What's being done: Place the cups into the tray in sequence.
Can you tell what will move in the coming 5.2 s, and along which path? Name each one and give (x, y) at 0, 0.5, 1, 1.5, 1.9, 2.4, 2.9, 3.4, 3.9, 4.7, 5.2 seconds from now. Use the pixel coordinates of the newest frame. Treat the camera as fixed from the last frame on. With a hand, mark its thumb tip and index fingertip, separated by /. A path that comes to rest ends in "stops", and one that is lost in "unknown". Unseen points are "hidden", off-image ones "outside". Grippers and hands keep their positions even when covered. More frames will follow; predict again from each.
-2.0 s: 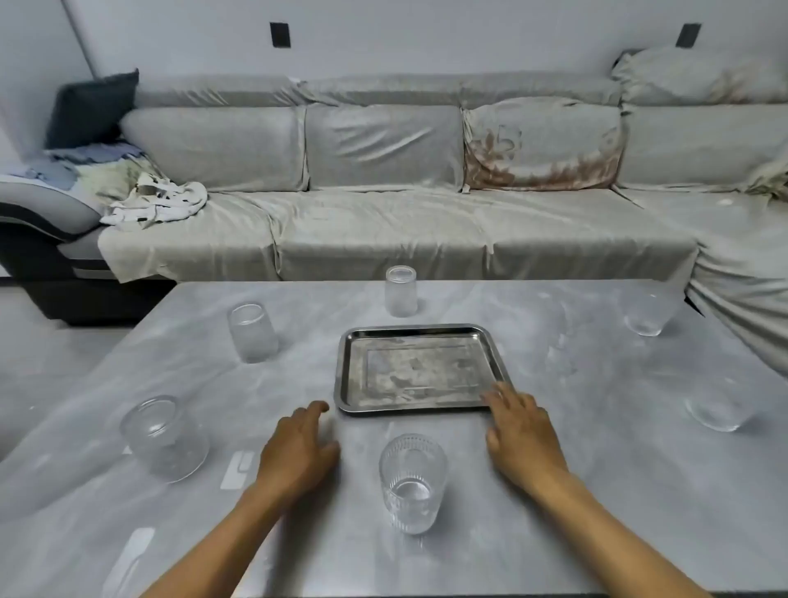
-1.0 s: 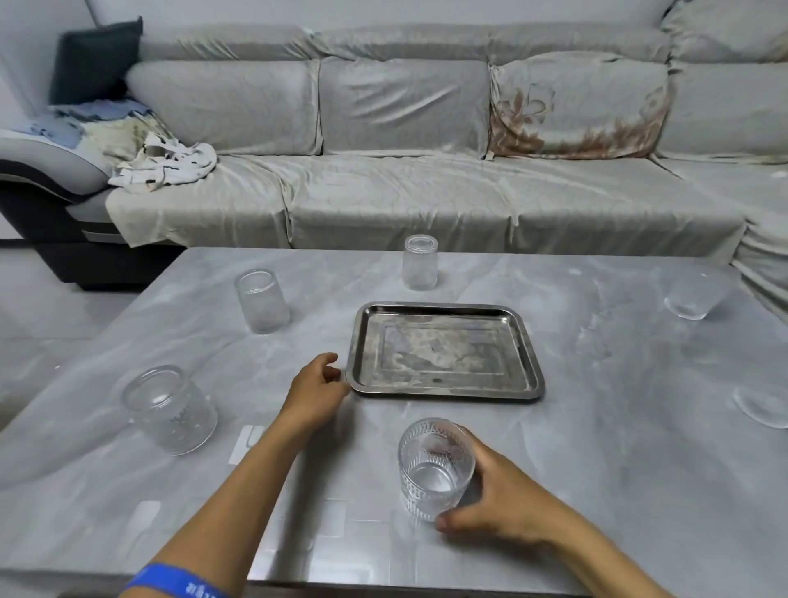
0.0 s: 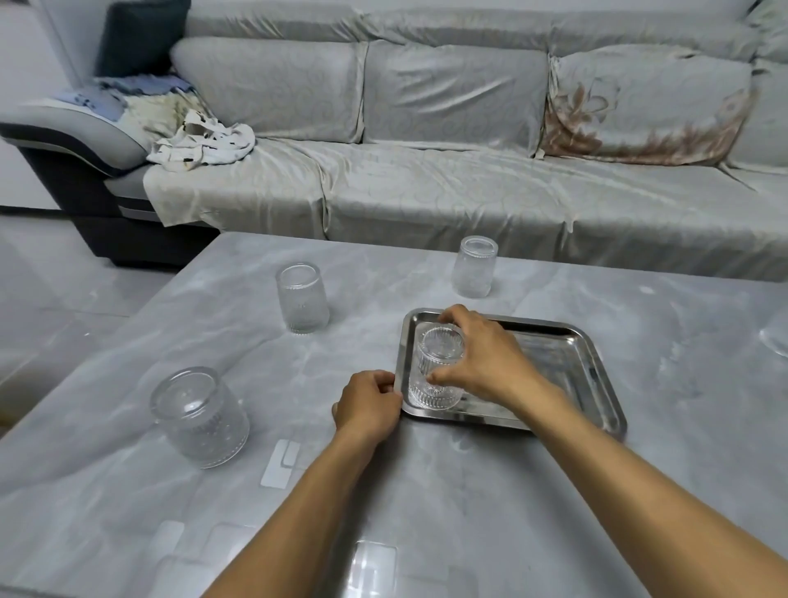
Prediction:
ribbed clear glass cup: (199, 417) (210, 404) (398, 314) (477, 300) (441, 313) stops
ribbed clear glass cup: (303, 297) (303, 297) (303, 297) (303, 297) (303, 297) (303, 297) (306, 286) (533, 318) (511, 329) (494, 322) (494, 322)
left hand: (395, 393)/(403, 384) (234, 408)/(201, 359) (450, 336)/(393, 249) (394, 367)/(404, 362) (397, 367)/(407, 358) (319, 321)/(301, 292) (337, 278)/(293, 252) (515, 342)/(482, 275) (405, 393)/(403, 366) (452, 356)/(452, 318) (626, 496)/(629, 446)
right hand: (427, 378)/(438, 321) (420, 453)/(419, 411) (382, 366)/(408, 267) (457, 318)/(478, 278) (446, 342)/(448, 298) (491, 378)/(487, 361) (500, 390)/(498, 378) (492, 348)/(549, 280) (489, 337)/(531, 298) (619, 418)/(653, 375) outside

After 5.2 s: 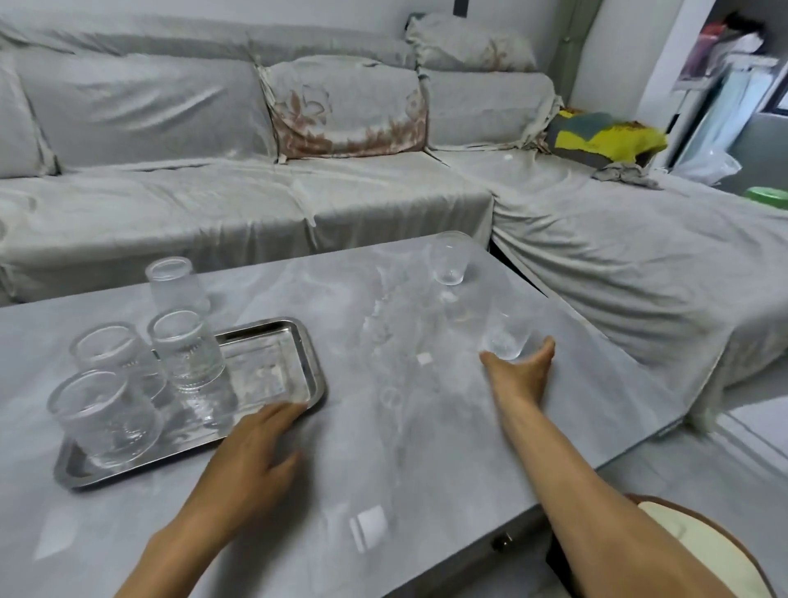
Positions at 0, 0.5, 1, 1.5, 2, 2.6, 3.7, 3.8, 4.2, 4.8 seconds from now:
ribbed clear glass cup: (512, 325) (397, 314) (248, 325) (240, 329) stops
ribbed clear glass cup: (179, 287) (179, 287) (179, 287) (179, 287) (178, 291) (151, 245) (190, 391) stops
left hand: (295, 460)/(305, 412) (234, 414)/(241, 381) (65, 423)/(79, 398) (53, 405)/(65, 387) outside/(17, 382) (61, 380)/(68, 359) (71, 390)/(84, 377) (69, 382)/(83, 361) (338, 388)/(339, 343) (404, 379)/(381, 328)
right hand: (479, 352)/(540, 336) (374, 330)/(404, 295) (219, 334)/(239, 293) (184, 307)/(220, 284) (155, 292)/(164, 260) (116, 248)/(134, 212) (148, 401)/(163, 348) (150, 389)/(177, 330) (350, 309)/(366, 287) (448, 264)/(459, 223)

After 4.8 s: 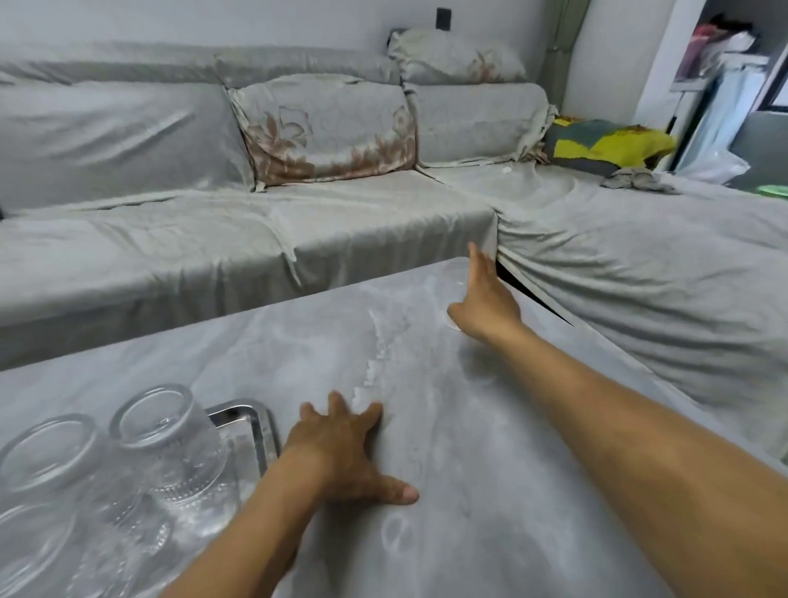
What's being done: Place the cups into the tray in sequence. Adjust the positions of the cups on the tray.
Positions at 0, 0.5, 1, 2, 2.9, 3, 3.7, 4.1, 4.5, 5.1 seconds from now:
ribbed clear glass cup: (49, 555) (49, 555) (49, 555) outside outside outside outside stops
ribbed clear glass cup: (76, 475) (76, 475) (76, 475) (76, 475) outside outside outside outside outside outside
ribbed clear glass cup: (158, 440) (158, 440) (158, 440) (158, 440) (161, 430) (166, 426) (119, 451) (138, 438) stops
ribbed clear glass cup: (468, 291) (396, 364) outside (167, 520) (179, 514) (182, 513) (161, 526) stops
left hand: (416, 498)/(378, 403) (411, 477)/(354, 398) outside outside outside outside outside outside outside outside
right hand: (462, 307)/(473, 251) (411, 343)/(407, 360) outside (153, 596)/(173, 467) (228, 543)/(188, 425) (234, 543)/(192, 424) outside/(10, 466) (150, 464)/(143, 410) (166, 432)/(168, 406) (205, 562)/(213, 516)

